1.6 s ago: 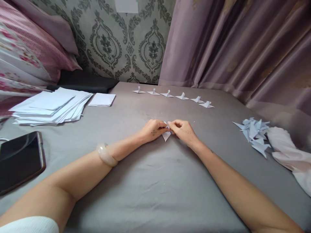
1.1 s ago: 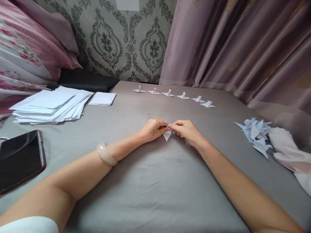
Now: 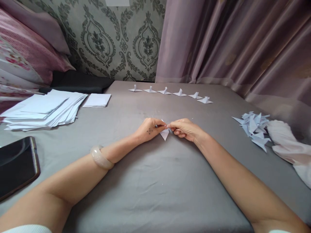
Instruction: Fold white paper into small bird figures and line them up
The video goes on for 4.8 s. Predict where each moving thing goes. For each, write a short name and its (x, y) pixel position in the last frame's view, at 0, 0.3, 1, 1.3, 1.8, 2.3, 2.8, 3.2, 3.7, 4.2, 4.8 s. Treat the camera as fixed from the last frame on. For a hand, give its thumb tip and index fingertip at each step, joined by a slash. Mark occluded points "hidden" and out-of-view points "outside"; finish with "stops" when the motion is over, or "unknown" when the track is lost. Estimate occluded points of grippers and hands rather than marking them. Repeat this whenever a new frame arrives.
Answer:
white folded paper bird: (165, 131) (165, 131) (165, 132) (165, 132) (164, 131) (161, 125) (161, 124) (163, 125) (164, 128) (163, 130) (163, 130)
left hand: (167, 127)/(167, 130) (167, 127)/(167, 130) (167, 126)/(166, 131) (167, 127)/(167, 129) (165, 125)/(166, 127) (158, 127)/(156, 125) (151, 124)/(156, 121) (157, 125)/(158, 120) (158, 128)/(161, 120) (162, 127)/(164, 127) (162, 126)/(163, 128)
right hand: (168, 127)/(174, 128) (169, 127)/(174, 128) (170, 128)/(168, 129) (171, 128)/(169, 130) (172, 126)/(170, 127) (175, 124)/(173, 124) (176, 123)/(173, 123) (177, 122)/(174, 121) (168, 128)/(166, 129) (168, 128)/(167, 128) (163, 123)/(165, 128)

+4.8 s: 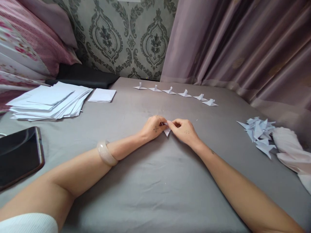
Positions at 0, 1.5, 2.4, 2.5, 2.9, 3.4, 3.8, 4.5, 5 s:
white folded paper bird: (167, 130) (168, 129) (168, 129) (168, 129) (168, 129) (169, 129) (169, 129) (169, 130) (163, 118)
left hand: (167, 125)/(168, 127) (168, 126)/(170, 127) (168, 126)/(169, 128) (168, 126)/(170, 128) (169, 126)/(170, 128) (171, 126)/(171, 129) (169, 126)/(170, 128) (170, 126)/(169, 127) (159, 118)/(158, 120)
right hand: (168, 122)/(169, 128) (169, 125)/(173, 128) (170, 125)/(174, 128) (169, 126)/(174, 128) (171, 126)/(174, 128) (172, 126)/(177, 127) (174, 126)/(173, 125) (174, 126)/(172, 129) (204, 117)/(201, 111)

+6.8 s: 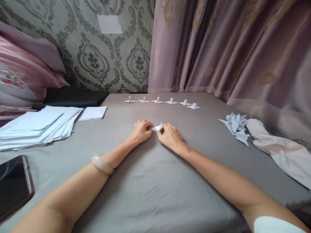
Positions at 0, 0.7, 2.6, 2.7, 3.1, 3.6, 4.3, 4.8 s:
white folded paper bird: (158, 128) (180, 105) stops
left hand: (149, 129)/(154, 128) (147, 126)/(151, 127) (151, 121)/(150, 120) (154, 120)/(152, 120) (183, 148)/(179, 151) (120, 119)/(122, 118) (105, 113)/(94, 113) (99, 115)/(92, 114)
right hand: (157, 131)/(161, 133) (181, 106)/(182, 107) outside unknown

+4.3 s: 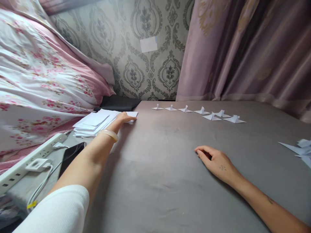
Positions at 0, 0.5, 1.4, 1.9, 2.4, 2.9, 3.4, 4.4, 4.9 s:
small white paper sheet: (131, 115) (132, 116) (134, 106) (194, 152) (179, 150) (179, 152) (182, 147) (183, 149) (185, 150)
left hand: (136, 119)/(128, 118) (132, 119)/(127, 118) (132, 108)/(131, 109) (181, 142)/(184, 147) (178, 147)/(179, 146) (168, 148)/(175, 144) (167, 154)/(176, 151) (175, 151)/(169, 154) (175, 153)/(182, 155)
right hand: (198, 152)/(195, 153) (198, 152)/(195, 153) (199, 152)/(195, 153) (187, 143)/(186, 148) (190, 149)/(190, 142) (198, 159)/(186, 153) (193, 153)/(194, 160) (194, 154)/(200, 161) (198, 155)/(191, 152)

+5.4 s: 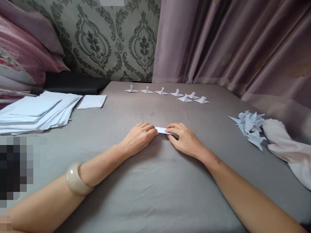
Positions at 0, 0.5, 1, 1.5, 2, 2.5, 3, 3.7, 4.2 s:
small white paper sheet: (163, 131) (163, 139) (160, 132) stops
left hand: (158, 134)/(158, 135) (163, 132)/(163, 135) (153, 133)/(155, 129) (156, 131)/(154, 136) (158, 132)/(153, 136) (156, 132)/(157, 135) (158, 136)/(157, 138) (156, 136)/(154, 139) (155, 132)/(154, 136)
right hand: (173, 137)/(164, 132) (172, 127)/(166, 123) (167, 136)/(163, 137) (167, 133)/(167, 139) (165, 133)/(168, 139) (165, 134)/(166, 132) (167, 134)/(160, 130) (167, 136)/(163, 137) (166, 132)/(166, 137)

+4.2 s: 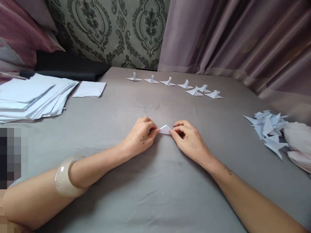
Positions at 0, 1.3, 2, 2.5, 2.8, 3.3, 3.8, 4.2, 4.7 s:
small white paper sheet: (165, 130) (165, 130) (165, 130) (165, 130) (166, 130) (169, 128) (174, 125) (174, 125) (170, 131)
left hand: (159, 130)/(157, 134) (161, 129)/(158, 134) (160, 130)/(154, 133) (157, 129)/(157, 130) (157, 132)/(164, 134) (165, 131)/(165, 132) (173, 128)/(172, 131) (176, 135)/(174, 137) (170, 128)/(168, 131)
right hand: (172, 131)/(171, 136) (170, 131)/(171, 137) (170, 132)/(173, 138) (171, 133)/(174, 136) (173, 134)/(171, 134) (176, 136)/(168, 126) (171, 130)/(168, 129) (175, 128)/(174, 126) (173, 129)/(170, 135)

